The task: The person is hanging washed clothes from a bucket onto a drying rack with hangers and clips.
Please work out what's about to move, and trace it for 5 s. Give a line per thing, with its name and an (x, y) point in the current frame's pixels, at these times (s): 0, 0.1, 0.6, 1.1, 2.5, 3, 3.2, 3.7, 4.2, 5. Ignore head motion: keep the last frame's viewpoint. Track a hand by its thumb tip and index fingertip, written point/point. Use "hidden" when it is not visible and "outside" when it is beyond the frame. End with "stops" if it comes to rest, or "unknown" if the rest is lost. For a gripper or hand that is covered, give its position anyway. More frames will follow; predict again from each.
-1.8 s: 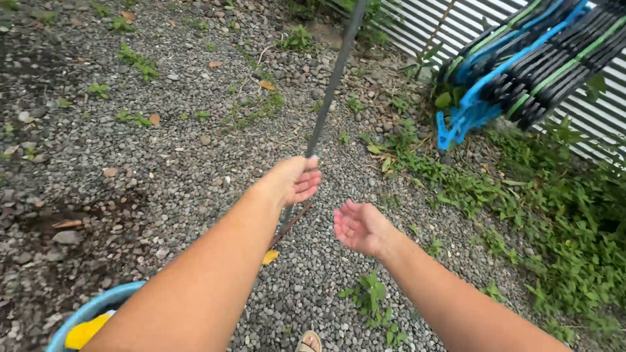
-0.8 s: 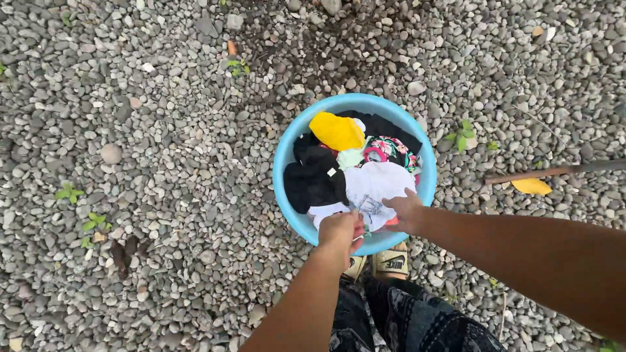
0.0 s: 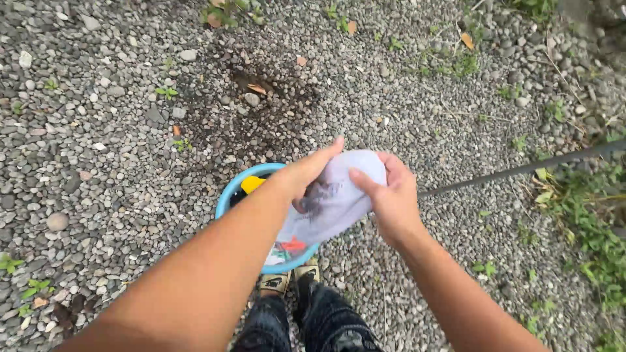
white printed T-shirt: (333, 200) (354, 170) outside outside hidden hidden hidden hidden outside hidden
left hand: (341, 139)/(332, 163) (377, 116)/(360, 139) outside unknown
right hand: (352, 172)/(358, 159) (397, 135)/(404, 123) outside outside unknown

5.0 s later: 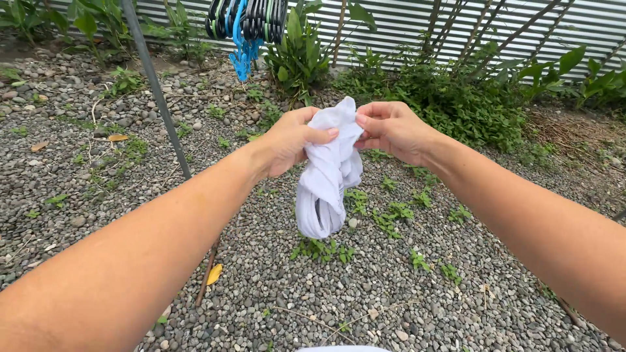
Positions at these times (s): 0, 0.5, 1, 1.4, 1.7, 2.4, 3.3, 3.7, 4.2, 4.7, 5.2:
white printed T-shirt: (328, 168) (345, 181) (354, 171) (379, 194) (388, 205) (294, 167) (224, 131) (209, 131) (214, 129) (245, 130) (267, 139)
black plastic hanger: hidden hidden hidden hidden hidden hidden hidden outside outside (305, 4) (393, 107)
left hand: (335, 134)/(334, 121) (332, 95)/(350, 105) (358, 136)/(339, 128) (397, 97)/(405, 88) (370, 91)/(396, 118) (306, 102)/(320, 106) (236, 83)/(244, 85) (227, 86)/(234, 85) (231, 84)/(240, 84) (265, 89)/(274, 91) (293, 103)/(302, 101)
right hand: (355, 118)/(350, 123) (375, 99)/(371, 93) (420, 107)/(418, 97) (400, 137)/(385, 119) (426, 126)/(401, 123) (325, 101)/(323, 106) (233, 39)/(236, 40) outside/(236, 8) outside/(257, 7) (338, 16)/(336, 32) (458, 159)/(446, 168)

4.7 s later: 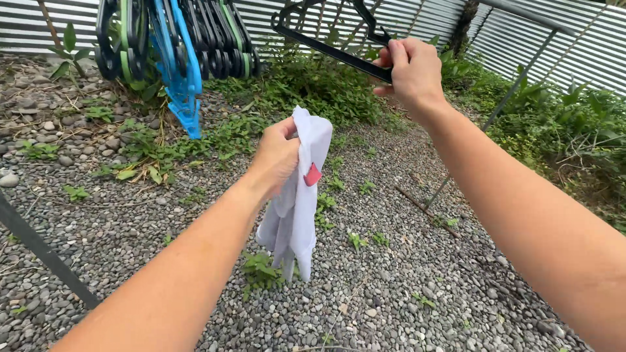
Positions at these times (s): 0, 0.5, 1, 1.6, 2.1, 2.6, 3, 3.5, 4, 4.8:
white printed T-shirt: (298, 191) (313, 189) (363, 178) (372, 214) (373, 199) (380, 204) (378, 201) (368, 183) (362, 183) (446, 151)
black plastic hanger: (337, 24) (438, 123) (478, 116) (461, 134) (461, 98) (441, 113) (415, 146) (417, 98) (385, 89) (474, 66)
left hand: (317, 135)/(321, 134) (338, 141)/(341, 135) (364, 109)/(369, 109) (414, 154)/(421, 158) (403, 139)/(414, 142) (382, 150)/(375, 152) (372, 157)/(356, 158) (375, 116)/(368, 112) (302, 113)/(298, 104) (419, 73)/(397, 81)
right hand: (392, 40)/(382, 56) (537, 164)/(515, 171) (580, 153)/(557, 161) (561, 145)/(534, 149) (390, 200)/(382, 202) (480, 160)/(468, 157) (490, 159)/(475, 155) (437, 133)/(441, 132) (405, 131)/(408, 129) (493, 113)/(506, 88)

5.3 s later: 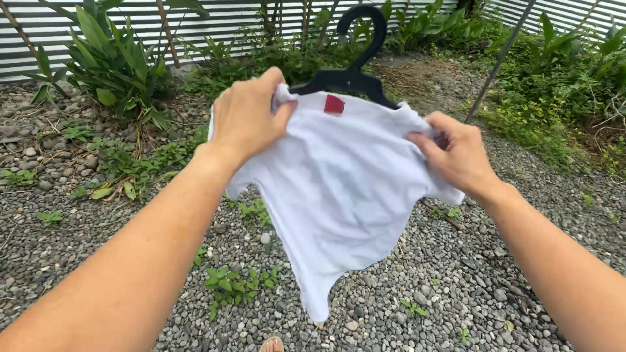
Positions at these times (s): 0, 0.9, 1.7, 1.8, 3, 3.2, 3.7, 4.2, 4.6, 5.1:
white printed T-shirt: (337, 186) (269, 96) (168, 79) (209, 67) (477, 27) (474, 27) (473, 33) (473, 25) (473, 25) hidden
black plastic hanger: (347, 83) outside outside outside outside outside outside outside hidden hidden
left hand: (294, 103)/(277, 94) (194, 0)/(173, 2) (109, 6)/(121, 31) outside/(171, 11) outside/(453, 2) (488, 2)/(471, 4) (475, 20)/(459, 22) (429, 66)/(414, 71) (340, 150)/(328, 155) (272, 316)/(250, 307)
right hand: (409, 139)/(415, 134) outside (170, 13)/(168, 8) (220, 2)/outside outside outside (510, 17)/(514, 17) (442, 76)/(439, 75) (408, 90)/(399, 94) (272, 245)/(269, 248)

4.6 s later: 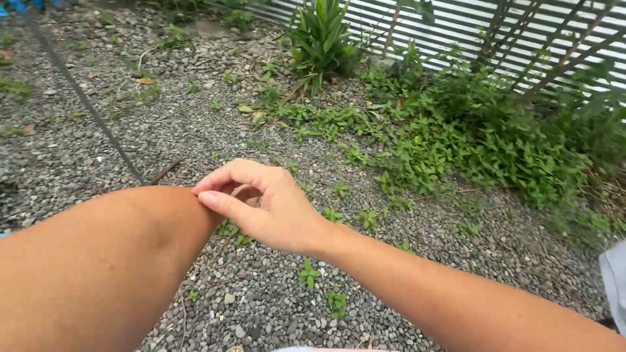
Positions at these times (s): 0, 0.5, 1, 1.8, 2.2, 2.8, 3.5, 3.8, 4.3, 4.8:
black garment with pale trim: hidden outside outside outside outside (16, 247) outside outside outside outside
left hand: (288, 217)/(287, 212) (86, 274)/(98, 251) outside (20, 250)/(25, 252) (23, 261)/(29, 260) outside/(4, 252) outside outside outside outside
right hand: (207, 201)/(198, 193) (106, 223)/(117, 224) (61, 195)/(66, 195) (47, 224)/(49, 226) (23, 253)/(11, 250) outside outside outside outside outside

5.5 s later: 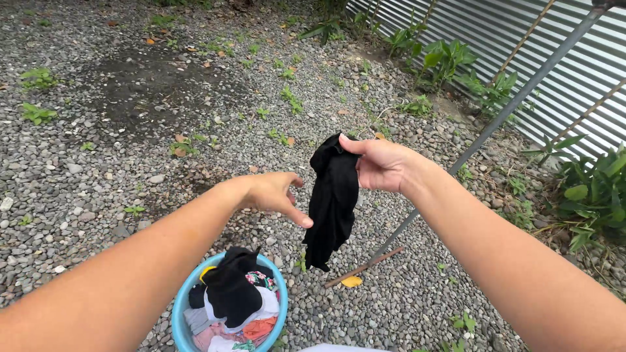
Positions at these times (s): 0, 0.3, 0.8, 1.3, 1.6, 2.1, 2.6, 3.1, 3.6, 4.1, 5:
black shirt with white tag: (333, 200) (347, 208) (404, 247) (403, 243) (439, 174) (392, 330) (422, 310) (444, 301) (581, 286) (522, 250) (592, 297)
left hand: (306, 226)/(299, 186) (331, 183)/(327, 158) (401, 214)/(400, 188) (356, 188)/(350, 177) (395, 139)/(404, 116) (363, 233)/(370, 231) (380, 273)/(395, 284) (431, 233)/(453, 242) (569, 218)/(621, 197) (578, 208)/(608, 203) outside
right hand: (341, 137)/(334, 148) (400, 159)/(391, 167) (453, 216)/(440, 219) (458, 197)/(460, 187) (514, 156)/(509, 143) (472, 274)/(457, 261) (483, 343)/(437, 321) (534, 297)/(506, 276) outside/(617, 212) outside unknown

